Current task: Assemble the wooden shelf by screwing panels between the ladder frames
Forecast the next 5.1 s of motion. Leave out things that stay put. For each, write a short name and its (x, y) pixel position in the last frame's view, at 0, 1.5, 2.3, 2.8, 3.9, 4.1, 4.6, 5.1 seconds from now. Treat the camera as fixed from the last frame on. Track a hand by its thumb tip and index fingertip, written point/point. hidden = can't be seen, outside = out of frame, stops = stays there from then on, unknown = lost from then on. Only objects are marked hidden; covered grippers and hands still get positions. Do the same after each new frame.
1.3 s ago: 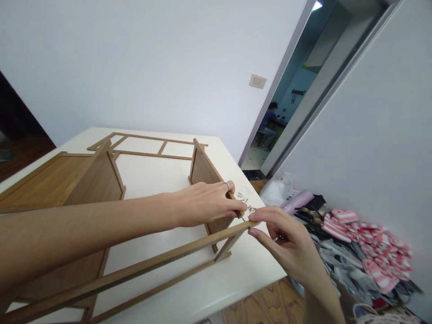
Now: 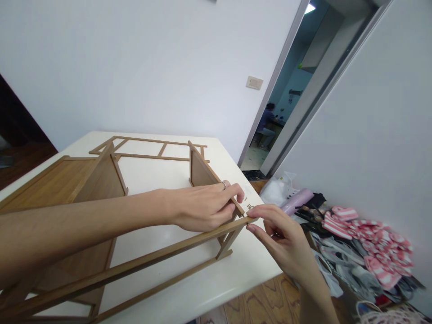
metal hex key: hidden hidden (253, 227) (252, 227) (241, 242) (248, 227) (255, 232) (245, 240)
wooden ladder frame with attached shelf: (135, 265) (129, 265) (125, 264) (123, 264) (123, 264) (124, 264) (127, 263) (132, 262)
left hand: (235, 205)/(240, 205) (237, 210)/(242, 213) stops
right hand: (250, 224)/(248, 216) (262, 254)/(258, 241) (256, 235)/(252, 232) (255, 234)/(251, 231) (250, 242)/(247, 228) (251, 233)/(249, 230) (250, 230)/(258, 220) (249, 232)/(247, 245)

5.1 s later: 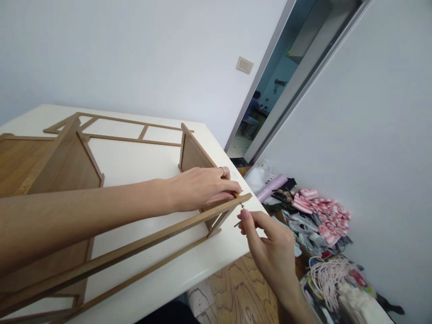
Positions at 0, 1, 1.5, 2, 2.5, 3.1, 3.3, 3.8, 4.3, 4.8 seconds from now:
metal hex key: (239, 220) (237, 224) (248, 211) (245, 214) (244, 217) (246, 210) (250, 211) (242, 217) (242, 219) (241, 215)
right hand: (243, 213)/(240, 224) (236, 224)/(241, 212) (261, 202)/(263, 193) (239, 221)/(234, 220) (238, 221)/(220, 224) (255, 207)/(254, 207) (260, 198)/(261, 199) (226, 230)/(224, 226) (229, 222)/(246, 220) (236, 220)/(238, 217)

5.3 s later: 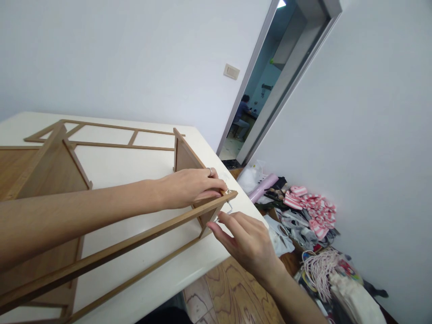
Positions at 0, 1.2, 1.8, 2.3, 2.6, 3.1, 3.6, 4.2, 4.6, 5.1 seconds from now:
metal hex key: (230, 211) (236, 205) (230, 211) (227, 214) (230, 210) (222, 214) (229, 199) (235, 205) (231, 205) (227, 212)
right hand: (212, 224)/(216, 220) (247, 201)/(244, 199) (221, 220)/(222, 226) (221, 221)/(224, 218) (223, 222)/(220, 218) (214, 218)/(223, 210) (231, 198)/(233, 201) (245, 196)/(241, 198) (231, 210)/(226, 217) (224, 215)/(221, 221)

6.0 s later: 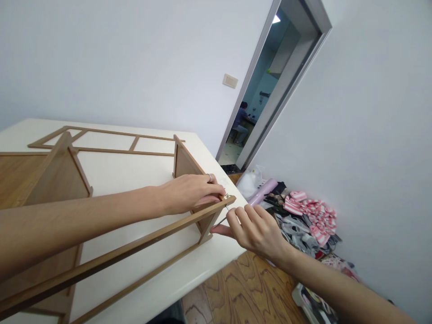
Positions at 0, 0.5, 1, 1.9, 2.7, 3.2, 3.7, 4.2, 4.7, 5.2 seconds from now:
metal hex key: (223, 219) (225, 213) (232, 211) (237, 205) (235, 210) (233, 210) (232, 212) (232, 210) (229, 209) (226, 209)
wooden ladder frame with attached shelf: (112, 257) (113, 258) (114, 259) (114, 259) (114, 259) (113, 259) (113, 259) (112, 255) (107, 253) (101, 255)
right hand: (214, 226)/(234, 220) (215, 213)/(233, 224) (246, 192)/(236, 215) (234, 202)/(238, 197) (231, 210)/(239, 206) (229, 209)/(236, 209) (232, 211)/(235, 208) (231, 212)/(233, 206) (230, 213)/(226, 211) (228, 213)/(226, 214)

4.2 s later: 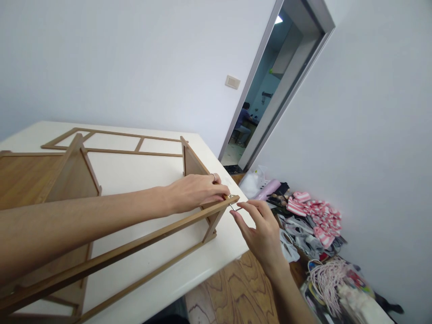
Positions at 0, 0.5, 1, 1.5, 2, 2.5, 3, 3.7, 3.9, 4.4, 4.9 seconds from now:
wooden ladder frame with attached shelf: (121, 251) (117, 249) (112, 251) (110, 248) (110, 249) (111, 249) (109, 248) (97, 244) (93, 243) (63, 277) (63, 277)
wooden shelf panel: (197, 171) (197, 171) (197, 170) (195, 168) (196, 173) (197, 172) (195, 170) (197, 173) (197, 172) (200, 185) (200, 185)
right hand: (235, 211)/(237, 206) (234, 212)/(230, 210) (233, 212)/(230, 213) (227, 209)/(225, 209) (229, 210)/(230, 220) (229, 210)/(228, 218) (238, 220)/(234, 224) (212, 235)/(209, 234) (208, 237)/(208, 233) (217, 235)/(214, 230) (223, 225)/(220, 224)

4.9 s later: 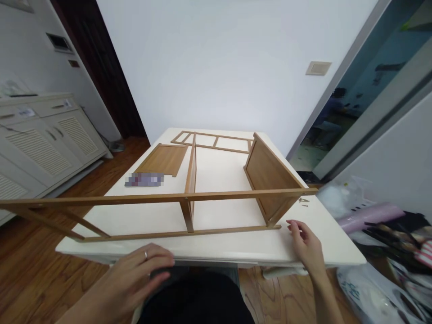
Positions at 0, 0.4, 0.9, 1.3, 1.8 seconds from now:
left hand: (167, 263)/(175, 254) (189, 232)/(184, 226) (189, 231)/(186, 231) (189, 229)/(187, 228) (193, 226)/(192, 225)
right hand: (291, 221)/(287, 222) (311, 230)/(307, 236) (275, 220)/(278, 222) (266, 228)/(271, 233) (267, 216)/(272, 221)

